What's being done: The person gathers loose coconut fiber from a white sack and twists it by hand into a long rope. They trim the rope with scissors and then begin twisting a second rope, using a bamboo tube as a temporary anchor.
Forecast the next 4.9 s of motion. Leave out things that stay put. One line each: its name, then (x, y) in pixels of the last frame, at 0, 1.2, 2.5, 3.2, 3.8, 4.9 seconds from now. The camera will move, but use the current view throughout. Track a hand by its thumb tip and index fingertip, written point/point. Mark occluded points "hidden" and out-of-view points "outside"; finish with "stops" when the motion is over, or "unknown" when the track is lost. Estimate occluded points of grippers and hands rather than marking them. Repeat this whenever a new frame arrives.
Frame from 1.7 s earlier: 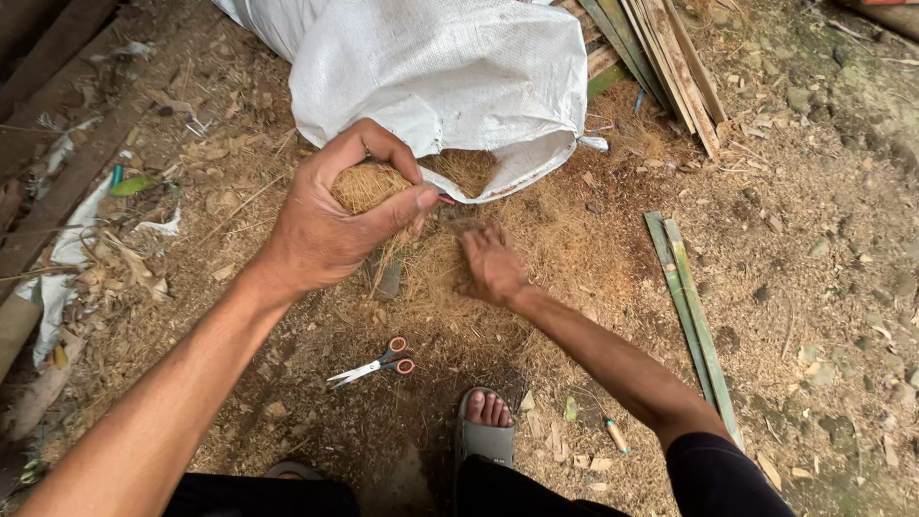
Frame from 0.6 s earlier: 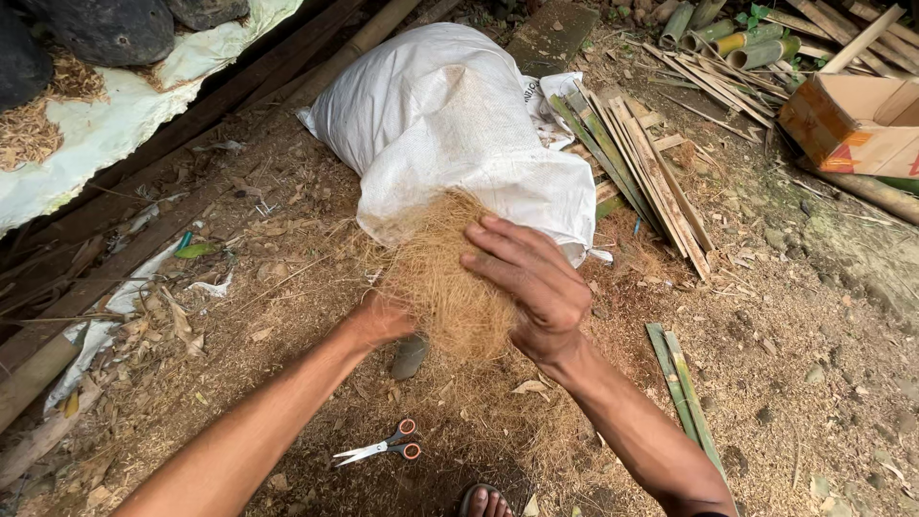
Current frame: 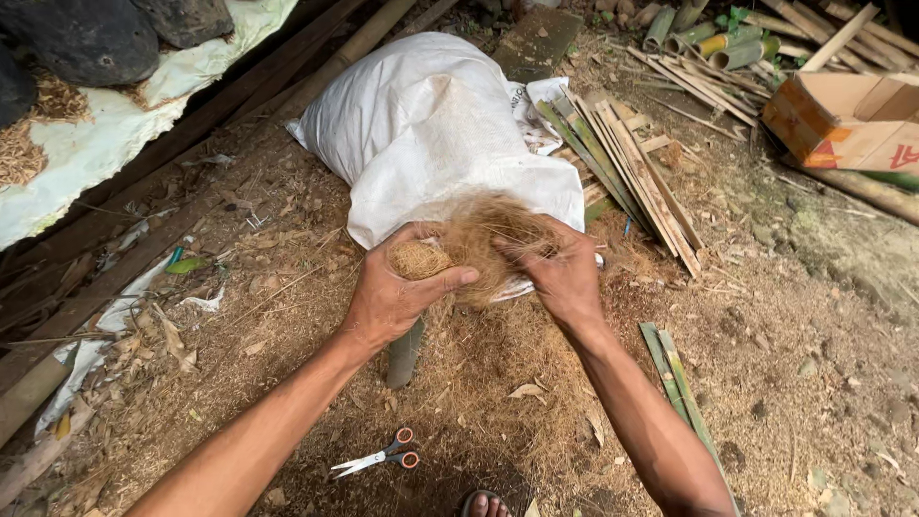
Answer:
bamboo pole wrapped in coconut fiber: (415, 284) (428, 300) (426, 293) (414, 309) (413, 311) (429, 305)
loose tuft of coconut fiber: (495, 241) (512, 261) (540, 231) (438, 286) (434, 291) (429, 294)
left hand: (475, 279)/(452, 225) (472, 305)/(454, 268) (473, 309)/(463, 268) (437, 273)/(453, 258) (425, 267)/(449, 265) (430, 264)/(419, 171)
right hand: (506, 243)/(508, 229) (531, 223)/(542, 244) (531, 230)/(542, 186) (452, 315)/(439, 311) (470, 334)/(440, 307) (452, 293)/(454, 249)

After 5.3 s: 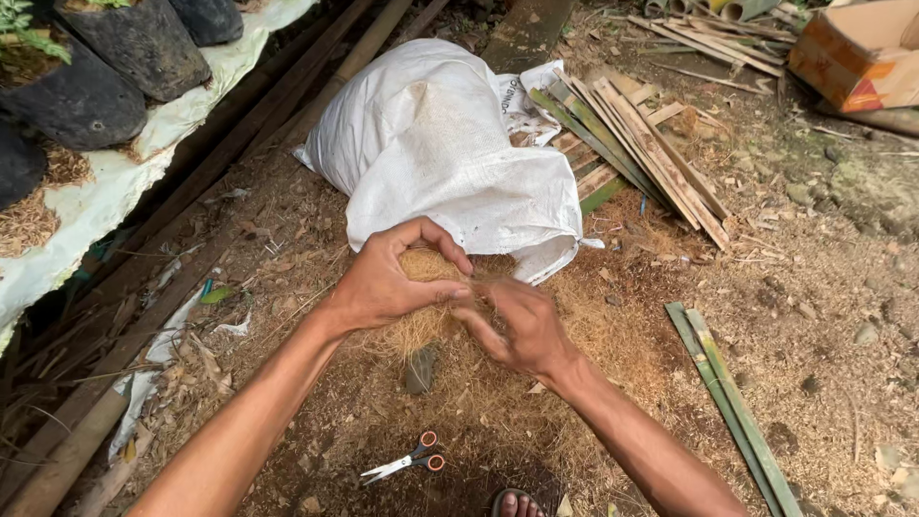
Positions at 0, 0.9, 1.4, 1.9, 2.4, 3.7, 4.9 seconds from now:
bamboo pole wrapped in coconut fiber: (425, 287) (437, 298) (438, 296) (449, 293) (399, 281) (363, 339) (439, 294)
loose tuft of coconut fiber: (428, 276) (439, 286) (440, 282) (453, 274) hidden hidden hidden
left hand: (466, 298)/(459, 269) (480, 320)/(476, 288) (480, 321)/(470, 298) (477, 319)/(481, 291) (442, 278)/(432, 285) (404, 329)/(400, 335) (475, 295)/(473, 289)
right hand: (464, 314)/(469, 299) (460, 325)/(468, 333) (454, 334)/(473, 351) (440, 300)/(416, 260) (511, 300)/(502, 310) (397, 180)/(396, 171) (579, 227)/(571, 214)

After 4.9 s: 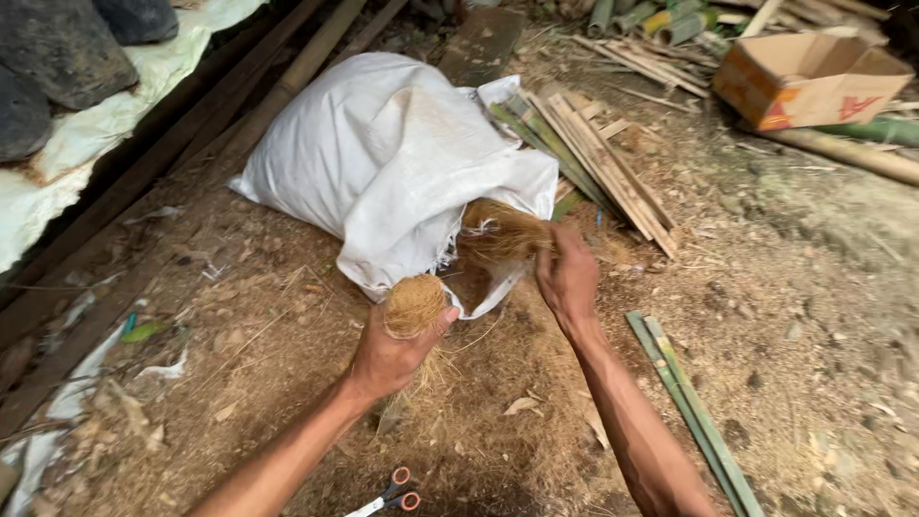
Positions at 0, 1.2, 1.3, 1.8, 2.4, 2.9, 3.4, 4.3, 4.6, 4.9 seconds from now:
bamboo pole wrapped in coconut fiber: (411, 319) (418, 293) (413, 295) (397, 292) (401, 288) (388, 294) (402, 296) (386, 286) (416, 284) (410, 283)
clump of brown coconut fiber: (505, 233) (559, 302) (534, 320) (534, 320) (534, 320) (498, 348) (508, 363) (537, 337) (504, 357) (493, 389)
small wad of coconut fiber: hidden (703, 200) (703, 222) (569, 379) (595, 384) stops
left hand: (450, 318)/(446, 311) (458, 285)/(443, 296) (451, 286)/(435, 297) (438, 286)/(423, 298) (445, 293)/(423, 301) (434, 299)/(414, 305) (448, 311)/(439, 292) (428, 292)/(409, 301) (426, 291)/(424, 309) (423, 287)/(401, 315)
right hand: (544, 242)/(537, 229) (699, 189)/(689, 184) (692, 209)/(687, 206) (537, 331)/(542, 335) (634, 286)/(628, 282) (482, 328)/(487, 306) (471, 305)/(475, 274) (506, 299)/(511, 291) (438, 318)/(444, 302) (445, 354)/(444, 302)

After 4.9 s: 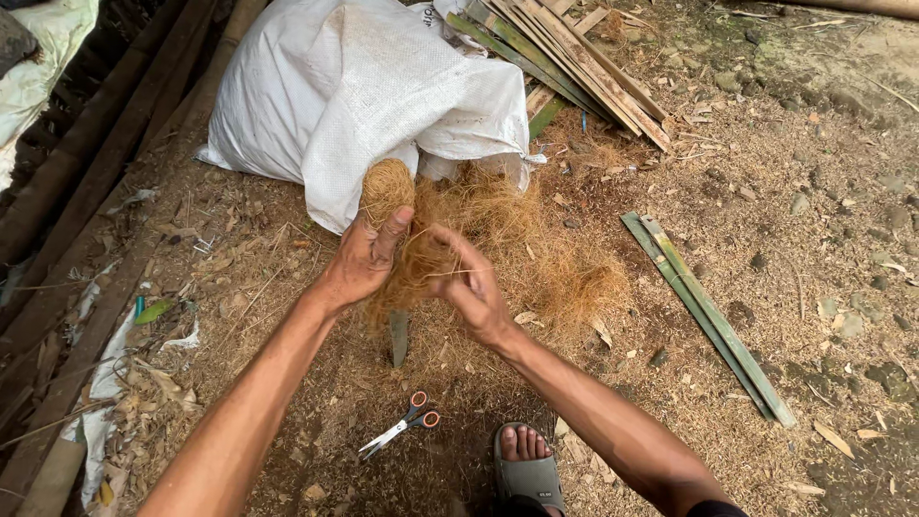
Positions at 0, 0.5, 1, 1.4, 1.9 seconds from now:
bamboo pole wrapped in coconut fiber: (389, 218) (407, 224) (406, 235) (394, 237) (394, 252)
clump of brown coconut fiber: (416, 270) (402, 281) (397, 266) (454, 243) (457, 239)
left hand: (400, 218)/(388, 253) (411, 225)/(404, 193) (402, 267)/(362, 184) (450, 274)/(370, 222) (423, 257)/(404, 230)
right hand: (432, 280)/(424, 230) (415, 286)/(431, 208) (411, 259)/(426, 208) (393, 273)/(402, 213) (418, 276)/(418, 271)

